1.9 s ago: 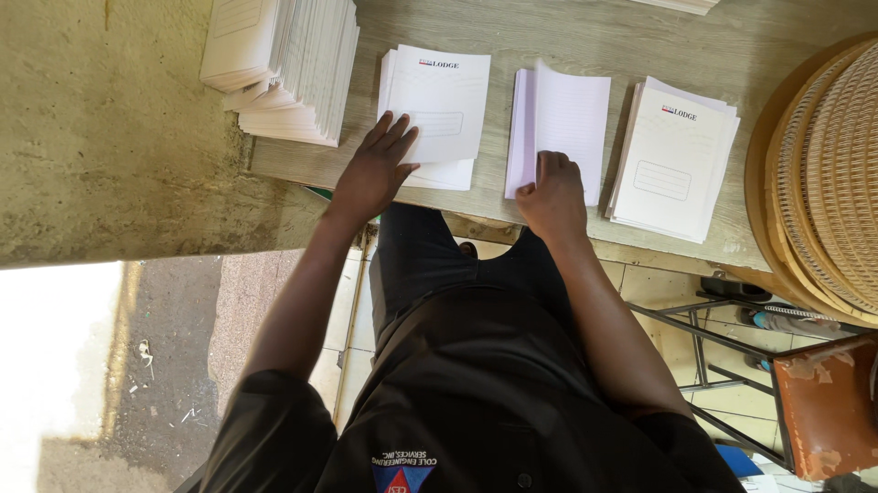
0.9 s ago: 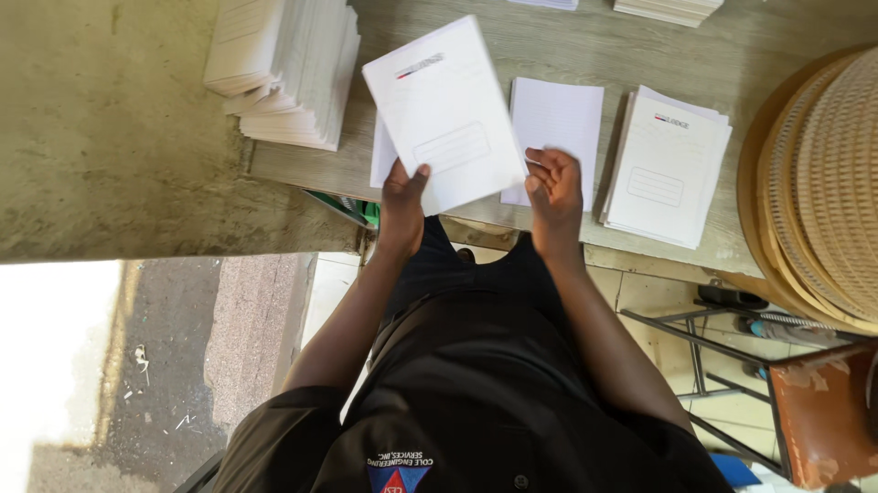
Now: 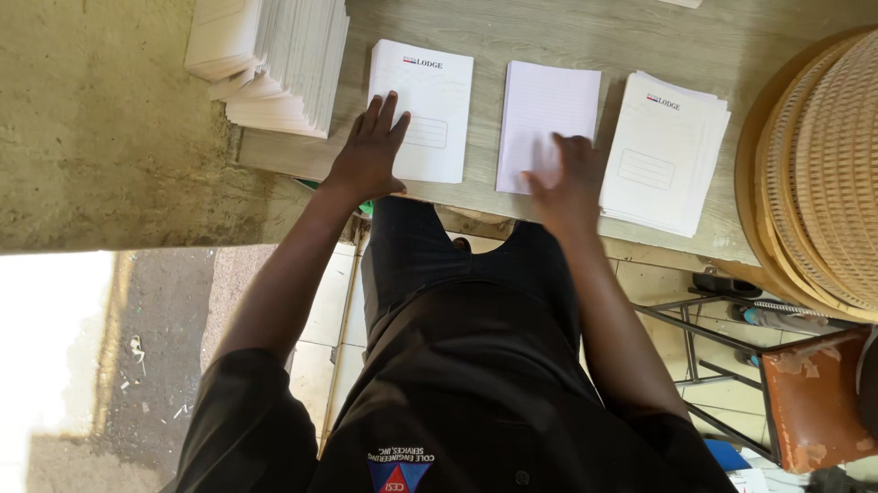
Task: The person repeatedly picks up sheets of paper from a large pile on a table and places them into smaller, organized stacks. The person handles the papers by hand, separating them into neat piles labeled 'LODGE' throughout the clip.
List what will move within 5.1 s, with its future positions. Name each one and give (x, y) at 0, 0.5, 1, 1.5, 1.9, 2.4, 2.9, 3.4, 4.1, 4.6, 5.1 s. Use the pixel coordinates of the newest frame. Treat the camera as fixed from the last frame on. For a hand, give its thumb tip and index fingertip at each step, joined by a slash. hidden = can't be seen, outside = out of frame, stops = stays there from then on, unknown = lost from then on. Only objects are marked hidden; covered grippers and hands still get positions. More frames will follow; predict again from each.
white LODGE booklet cover: (424, 114) (424, 107) (437, 92) (423, 113) (451, 99) (691, 123) (673, 150) (669, 152) (669, 152) (669, 152) hidden
folded lined paper insert: (549, 127) (554, 126) (488, 122) (461, 124) (509, 143) hidden hidden hidden hidden hidden hidden
white LODGE booklet cover: hidden hidden (406, 107) (406, 107) (406, 107) (406, 107) (406, 107) (406, 107) (444, 99) (485, 120) (670, 152)
folded lined paper insert: hidden hidden (554, 127) (554, 127) (554, 127) (554, 127) (554, 127) (548, 124) (486, 149) (483, 34) hidden
left hand: (407, 194)/(408, 113) (406, 177)/(404, 132) (419, 162)/(414, 131) (409, 164)/(407, 144) (422, 151)/(410, 125) (626, 160)/(606, 107) (465, 154)/(469, 121) (393, 188)/(402, 117) (447, 168)/(405, 119) (448, 156)/(435, 128) (500, 192)/(509, 162)
right hand: (538, 169)/(560, 134) (505, 179)/(527, 158) (482, 159)/(476, 164) (433, 183)/(437, 187) (451, 182)/(446, 188) (709, 182)/(745, 155) (652, 182)/(673, 163) (492, 186)/(518, 160) (422, 175)/(427, 173) (546, 169)/(566, 143) (693, 181)/(725, 164)

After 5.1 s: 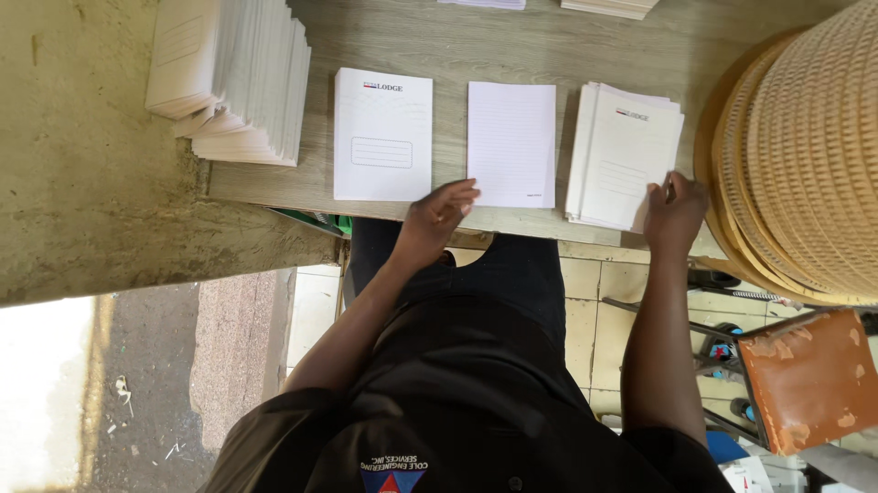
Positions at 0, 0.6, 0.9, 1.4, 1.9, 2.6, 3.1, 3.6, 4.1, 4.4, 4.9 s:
white LODGE booklet cover: (384, 134) (384, 134) (380, 132) (386, 118) (444, 139) (638, 162) (671, 163) hidden hidden hidden hidden
folded lined paper insert: (512, 144) (512, 144) (508, 138) (452, 138) (432, 51) hidden hidden hidden hidden hidden hidden
stack of assembled LODGE booklets: (623, 157) (623, 157) (623, 157) (623, 157) (623, 157) (627, 161) (655, 163) (702, 158) (694, 171) (679, 161) (693, 164)
left hand: (469, 209)/(476, 179) (361, 206)/(365, 145) (366, 204)/(366, 154) (385, 186)/(378, 152) (416, 157)/(408, 128) (606, 162)/(575, 133) (639, 160)/(616, 152) (659, 199)/(653, 92) (646, 194)/(657, 112) (645, 192)/(656, 104) (641, 195)/(657, 98)
right hand: (654, 184)/(682, 167) (455, 196)/(486, 163) (469, 195)/(492, 170) (468, 174)/(463, 178) (443, 240)/(445, 231) (648, 184)/(683, 171) (661, 180)/(694, 161) (702, 192)/(720, 164) (706, 190)/(776, 141) (703, 165)/(869, 96) (706, 199)/(780, 105)

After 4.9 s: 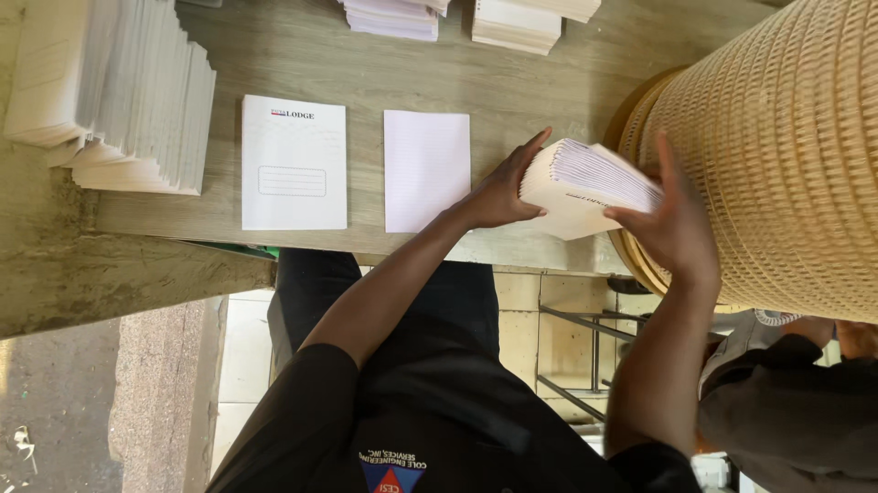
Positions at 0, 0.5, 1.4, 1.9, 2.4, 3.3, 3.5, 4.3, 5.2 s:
stack of assembled LODGE booklets: (587, 189) (590, 182) (595, 185) (603, 193) (588, 196) (585, 201) (580, 195) (520, 173) outside
left hand: (547, 218)/(552, 127) (544, 217)/(545, 130) (555, 188)/(558, 125) (559, 200)/(550, 166) (547, 223)/(545, 143) (544, 225)/(535, 177) (538, 210)/(524, 181) (498, 185)/(494, 176) (419, 209)/(405, 184)
right hand: (600, 222)/(653, 137) (590, 212)/(645, 168) (571, 214)/(601, 182) (581, 207)/(604, 184) (561, 225)/(586, 198) (550, 230)/(568, 204) (551, 231)/(565, 205) (517, 222)/(540, 205) outside

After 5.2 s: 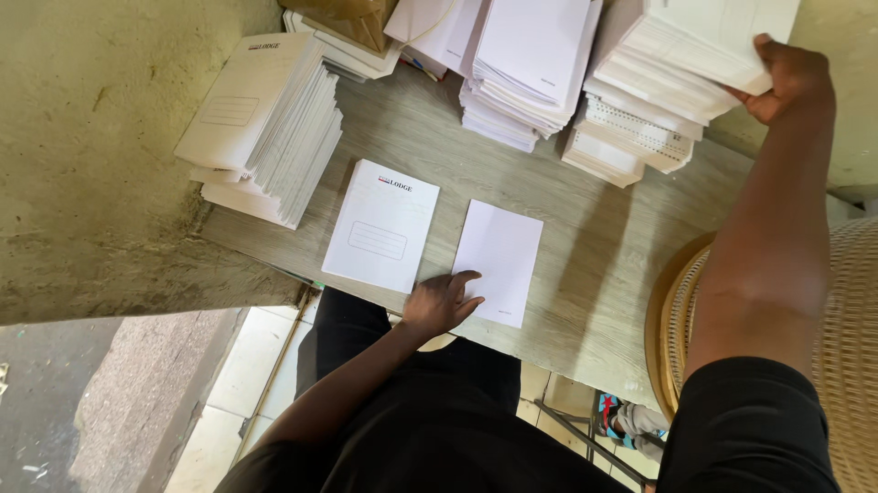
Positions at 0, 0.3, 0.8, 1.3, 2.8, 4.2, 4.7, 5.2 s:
stack of assembled LODGE booklets: (713, 38) (693, 52) (713, 97) hidden hidden hidden hidden hidden
white LODGE booklet cover: (381, 226) (381, 226) (381, 226) (381, 226) (391, 233) (600, 313) (585, 331) (585, 331)
folded lined paper insert: (497, 262) (497, 262) (497, 262) (504, 262) (523, 276) hidden hidden hidden
folded lined paper insert: hidden hidden hidden hidden (459, 334) (459, 334) (500, 309) (499, 351)
left hand: (480, 300)/(474, 273) (475, 298)/(475, 272) (474, 301)/(477, 281) (472, 285)/(457, 247) (355, 289)/(368, 235) (486, 323)/(491, 297) (473, 289)/(461, 250) (468, 308)/(480, 291)
right hand: (756, 29)/(758, 38) (755, 43)/(800, 56) (666, 217)/(697, 204) (494, 313)/(520, 291) (529, 324)/(526, 317) (607, 340)/(625, 321) (512, 319)/(515, 304) (526, 324)/(529, 305)

